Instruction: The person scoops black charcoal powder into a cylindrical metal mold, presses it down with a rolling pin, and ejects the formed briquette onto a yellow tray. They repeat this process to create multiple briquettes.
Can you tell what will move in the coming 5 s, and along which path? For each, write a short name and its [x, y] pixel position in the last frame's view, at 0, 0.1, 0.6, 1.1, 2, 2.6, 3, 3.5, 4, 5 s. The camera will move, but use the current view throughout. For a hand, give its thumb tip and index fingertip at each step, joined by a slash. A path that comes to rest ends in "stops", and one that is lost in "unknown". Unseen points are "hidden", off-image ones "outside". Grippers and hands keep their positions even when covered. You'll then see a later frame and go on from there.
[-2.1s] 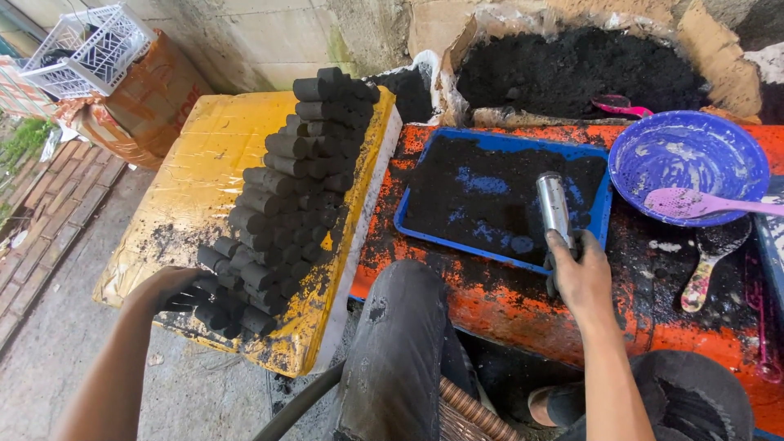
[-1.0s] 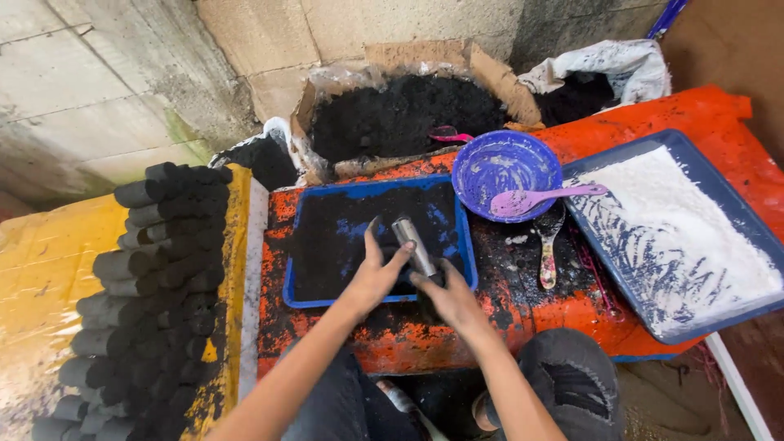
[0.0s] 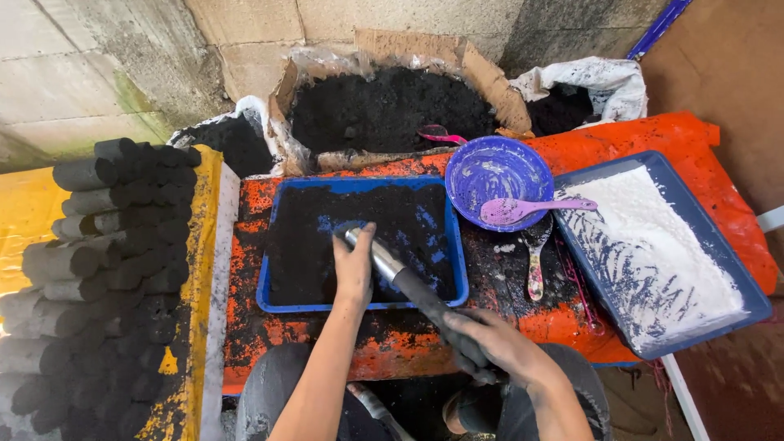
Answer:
cylindrical metal mold: [375, 254] [367, 250] [361, 261] [403, 243] [327, 228] [307, 228] [307, 226] [318, 227] [335, 225] [339, 226]
blackened rolling pin: [435, 310] [432, 304] [457, 260] [404, 224] [413, 214] [418, 207] stops
left hand: [369, 226]/[341, 224] [359, 219]/[324, 220] [348, 223]/[361, 245] [385, 240]/[362, 227] [347, 228]/[328, 216] [326, 226]/[305, 217] [330, 225]/[310, 220] [342, 227]/[322, 218] [355, 227]/[341, 217] [361, 233]/[340, 218]
right hand: [446, 318]/[440, 318] [441, 327]/[449, 304] [446, 282]/[472, 257] [396, 260]/[397, 238] [355, 266]/[345, 235] [358, 271]/[348, 245] [385, 233]/[390, 230] [369, 285]/[360, 272] [410, 291]/[417, 272] [361, 296]/[360, 290]

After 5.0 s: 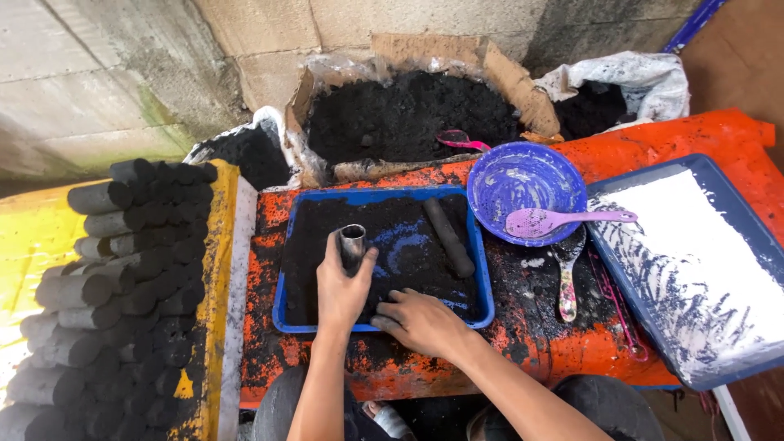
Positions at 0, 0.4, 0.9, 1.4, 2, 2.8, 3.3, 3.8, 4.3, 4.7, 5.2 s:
cylindrical metal mold: [353, 246] [390, 262] [410, 263] [378, 264] [383, 263] [386, 262] [400, 267] [374, 258] stops
left hand: [376, 254]/[355, 237] [408, 267]/[379, 247] [417, 279]/[398, 252] [399, 279]/[371, 252] [401, 273]/[370, 250] [408, 274]/[379, 257] [414, 276]/[394, 266] [395, 268]/[372, 259] [401, 267]/[376, 251] stops
right hand: [376, 321]/[376, 312] [444, 244]/[437, 251] [450, 212]/[425, 210] [417, 321]/[415, 311] [408, 309]/[432, 295] [436, 261]/[429, 277] [434, 226]/[430, 222] [408, 296]/[411, 278] [359, 325]/[364, 324] [385, 321]/[390, 321] [440, 273]/[452, 233]

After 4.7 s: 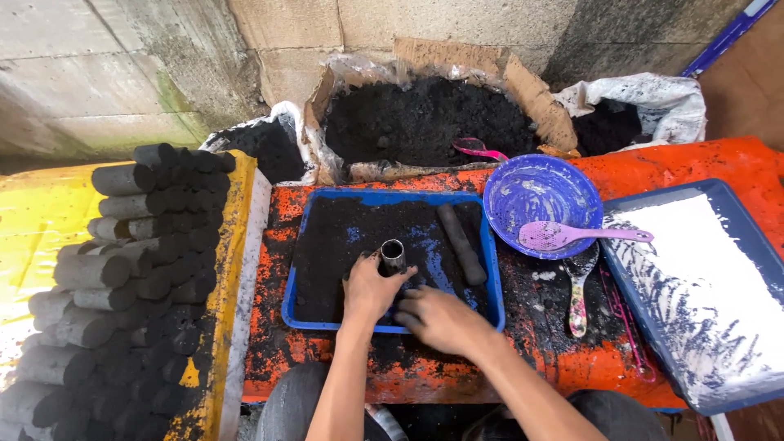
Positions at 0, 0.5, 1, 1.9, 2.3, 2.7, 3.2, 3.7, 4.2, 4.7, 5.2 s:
cylindrical metal mold: [392, 257] [394, 260] [392, 266] [398, 264] [398, 265] [399, 264] [399, 265] [423, 270] [415, 273] [412, 270] [408, 269]
blackened rolling pin: [461, 244] [454, 238] [407, 235] stops
left hand: [414, 267]/[392, 256] [419, 271]/[389, 253] [416, 272]/[394, 263] [422, 272]/[394, 261] [420, 275]/[395, 263] [420, 275]/[394, 262] [421, 275]/[396, 261] [435, 282]/[416, 267] [436, 279]/[412, 267] [429, 279]/[401, 268] [428, 278]/[401, 263]
right hand: [397, 321]/[401, 322] [452, 276]/[466, 237] [407, 237]/[405, 228] [438, 303]/[443, 281] [448, 336]/[449, 322] [447, 321]/[451, 318] [443, 321]/[451, 323] [456, 204]/[445, 232] [413, 259]/[412, 240] [443, 296]/[442, 278] [434, 317]/[432, 298]

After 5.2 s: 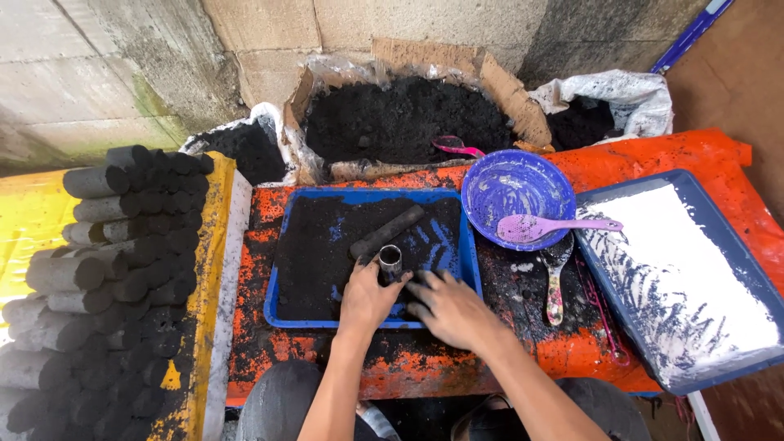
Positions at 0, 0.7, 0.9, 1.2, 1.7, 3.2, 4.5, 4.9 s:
cylindrical metal mold: [390, 263] [388, 263] [390, 263] [390, 265] [407, 264] [384, 260] stops
left hand: [409, 272]/[382, 258] [410, 272]/[387, 257] [411, 272]/[389, 258] [409, 273]/[385, 264] [414, 272]/[392, 257] [402, 268]/[378, 266] [405, 272]/[378, 271] [404, 273]/[378, 274]
right hand: [415, 308]/[413, 291] [415, 320]/[429, 305] [416, 318]/[426, 307] [426, 278]/[432, 307] [430, 204]/[406, 210] [432, 310]/[416, 302] [426, 322]/[425, 309] [430, 318]/[440, 324]

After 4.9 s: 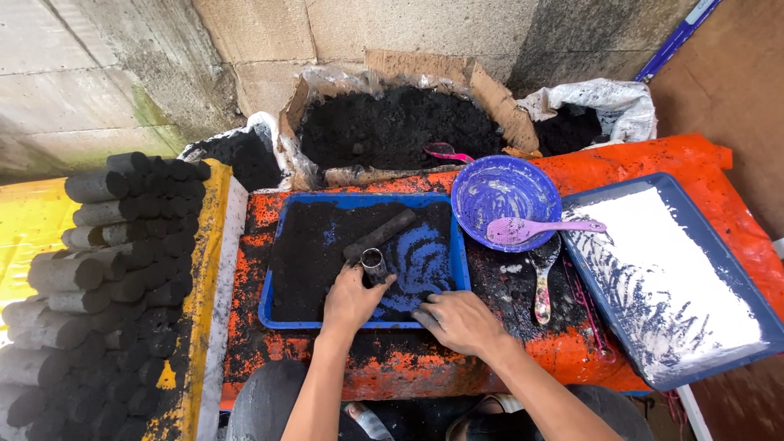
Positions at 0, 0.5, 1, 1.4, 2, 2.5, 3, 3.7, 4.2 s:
left hand: [393, 274]/[369, 276] [396, 276]/[371, 271] [400, 276]/[377, 264] stops
right hand: [419, 318]/[430, 324] [442, 228]/[427, 245] [385, 244]/[383, 236] [386, 252]/[387, 240] [383, 271]/[381, 264] [388, 275]/[388, 265] [380, 274]/[376, 255] [384, 270]/[380, 257] [378, 269]/[375, 262]

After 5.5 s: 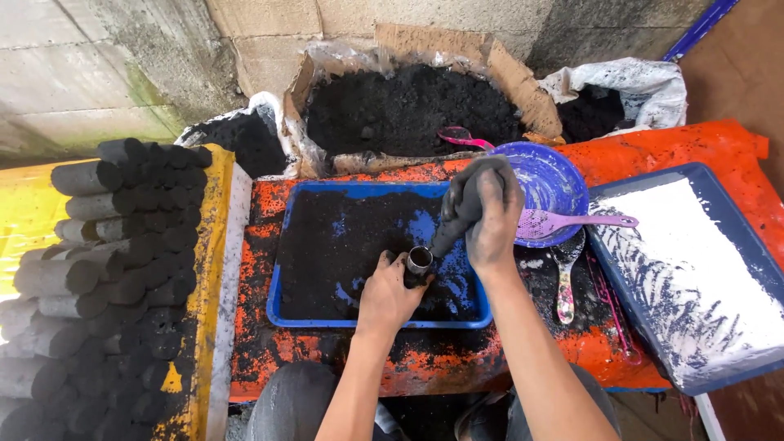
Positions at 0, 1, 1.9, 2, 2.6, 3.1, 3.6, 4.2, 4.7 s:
blackened rolling pin: [461, 220] [426, 236] [434, 238] [430, 238] [406, 251] [403, 260] [396, 256] [410, 254] [417, 253]
left hand: [430, 273]/[408, 261] [428, 280]/[405, 261] [432, 279]/[410, 268] [431, 279]/[410, 268] [426, 285]/[406, 272] [427, 286]/[408, 273] [429, 282]/[411, 269] [430, 281]/[411, 273] [417, 288]/[414, 278]
right hand: [477, 174]/[465, 171] [420, 208]/[414, 225] [439, 226]/[475, 225] [425, 229]/[476, 241] [401, 244]/[426, 230] [413, 258]/[436, 244] [410, 266]/[422, 243] [422, 256]/[437, 236] [418, 254]/[430, 232]

